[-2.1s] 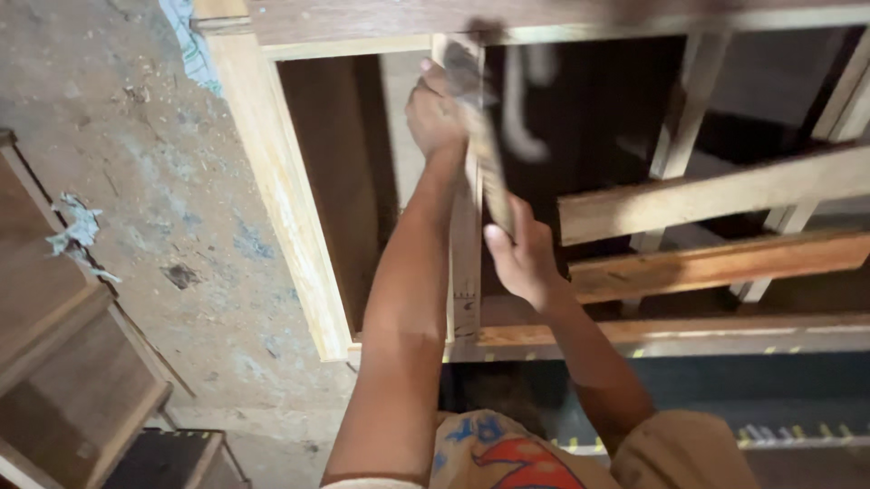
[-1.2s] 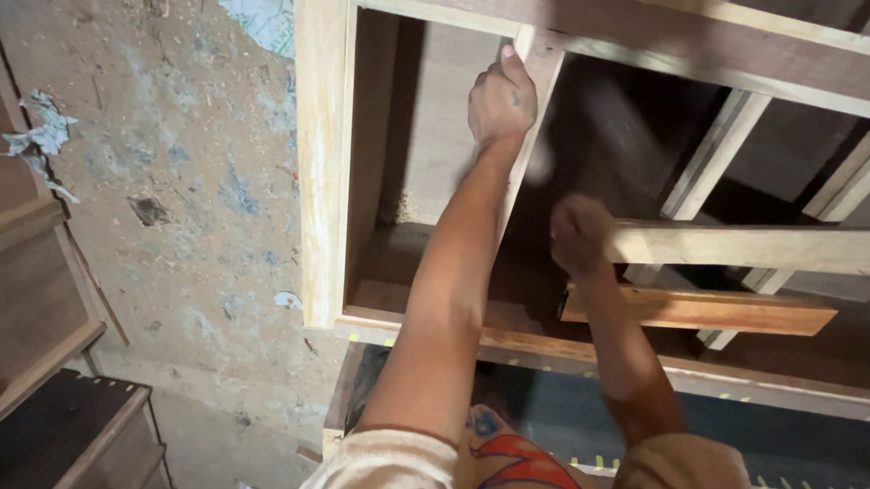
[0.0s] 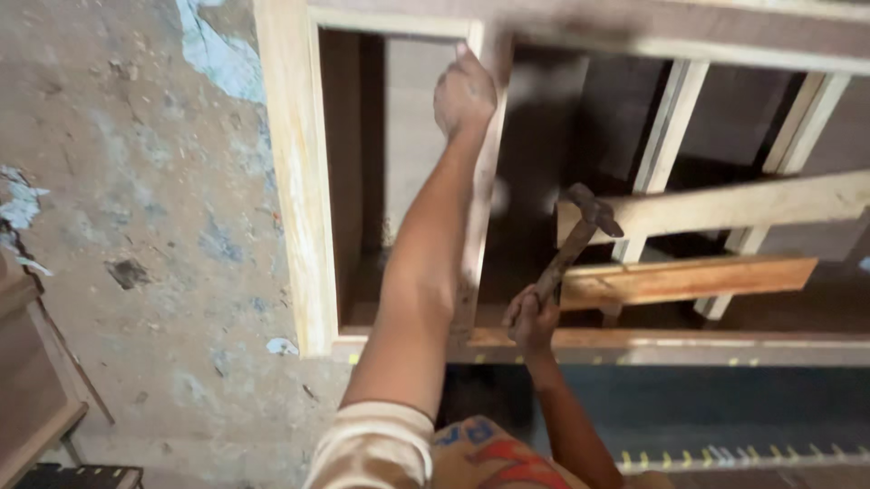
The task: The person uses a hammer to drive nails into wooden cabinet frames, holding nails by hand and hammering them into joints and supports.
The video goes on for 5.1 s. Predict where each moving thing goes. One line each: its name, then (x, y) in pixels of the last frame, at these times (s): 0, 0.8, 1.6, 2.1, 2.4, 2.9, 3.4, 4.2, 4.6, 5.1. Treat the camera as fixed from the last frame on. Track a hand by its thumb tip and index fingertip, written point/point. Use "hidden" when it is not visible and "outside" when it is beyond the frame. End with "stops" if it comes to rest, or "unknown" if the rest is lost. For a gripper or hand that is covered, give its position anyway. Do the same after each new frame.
wooden-handled hammer: (571, 249) (562, 299) (414, 377) (489, 370) (477, 370) (493, 368) (531, 369) (550, 271) (625, 313) (651, 363)
left hand: (462, 42)/(469, 65) (424, 230)/(427, 246) (478, 241)/(461, 245) (452, 258)/(451, 270) (456, 265)/(449, 268) (456, 264)/(446, 276) (459, 265)/(448, 275) (465, 264)/(447, 274) stops
right hand: (530, 298)/(524, 300) (520, 331)/(516, 332) (421, 411)/(430, 400) (469, 411)/(471, 400) (466, 419)/(464, 403) (483, 421)/(474, 407) (515, 428)/(502, 404) (527, 322)/(524, 306) (543, 323)/(544, 317) (528, 286)/(533, 284)

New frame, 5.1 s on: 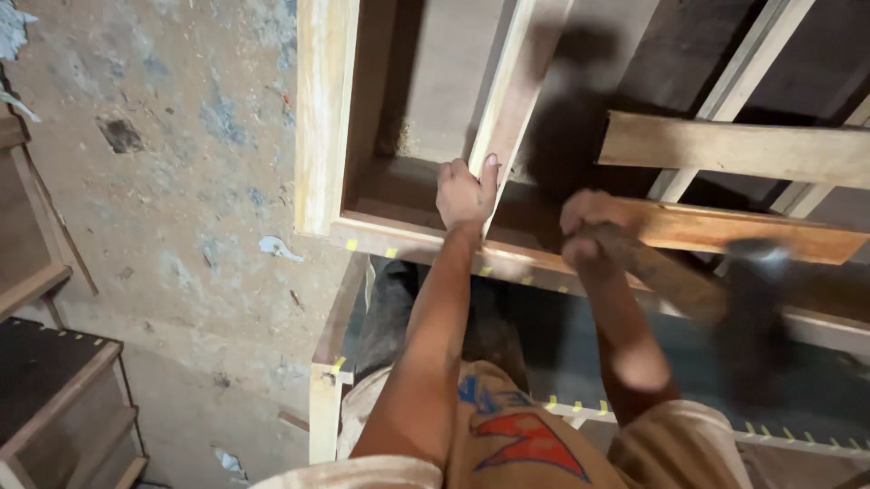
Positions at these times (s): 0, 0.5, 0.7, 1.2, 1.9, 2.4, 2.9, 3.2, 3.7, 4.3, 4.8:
wooden-handled hammer: (680, 283) (576, 114) (562, 120) (554, 135) (557, 242) (489, 284) (453, 293) (517, 274) (505, 213) (547, 204) (533, 237)
left hand: (493, 153)/(467, 163) (491, 149)/(467, 161) (492, 146)/(467, 159) (491, 148)/(467, 158) (488, 144)/(465, 153) (486, 143)/(470, 160) (488, 138)/(475, 151) (474, 150)/(470, 165) stops
right hand: (560, 181)/(564, 183) (553, 188)/(567, 179) (540, 198)/(539, 203) (544, 187)/(552, 178) (518, 266)/(518, 266) (463, 301)/(458, 298) (444, 319)/(457, 306) (480, 307)/(490, 287) (495, 268)/(498, 264) (511, 255)/(509, 254) (497, 275)/(502, 267)

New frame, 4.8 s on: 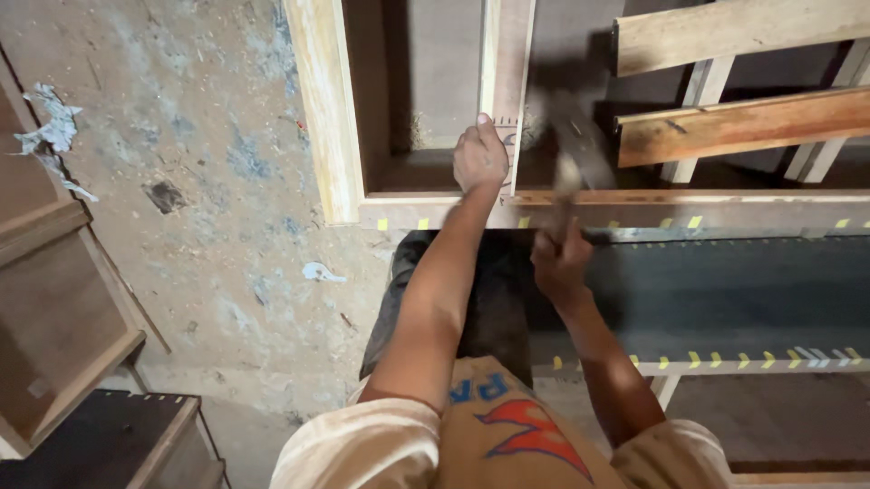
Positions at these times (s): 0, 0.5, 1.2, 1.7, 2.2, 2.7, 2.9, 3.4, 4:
wooden-handled hammer: (568, 183) (567, 179) (521, 297) (518, 304) (523, 271) (497, 256) (557, 385) (503, 237) (542, 324)
left hand: (482, 115)/(484, 128) (484, 112)/(484, 125) (510, 171)/(496, 159) (509, 169)/(502, 154) (510, 180)/(504, 163) (513, 183)/(506, 166) (509, 181)/(502, 164) (505, 172)/(500, 155) (437, 152)/(443, 168)
right hand: (540, 232)/(544, 225) (536, 242)/(536, 242) (493, 330)/(493, 317) (497, 303)/(499, 296) (502, 296)/(509, 301) (500, 298)/(508, 299) (516, 338)/(519, 328) (500, 302)/(506, 305) (530, 357)/(536, 359)

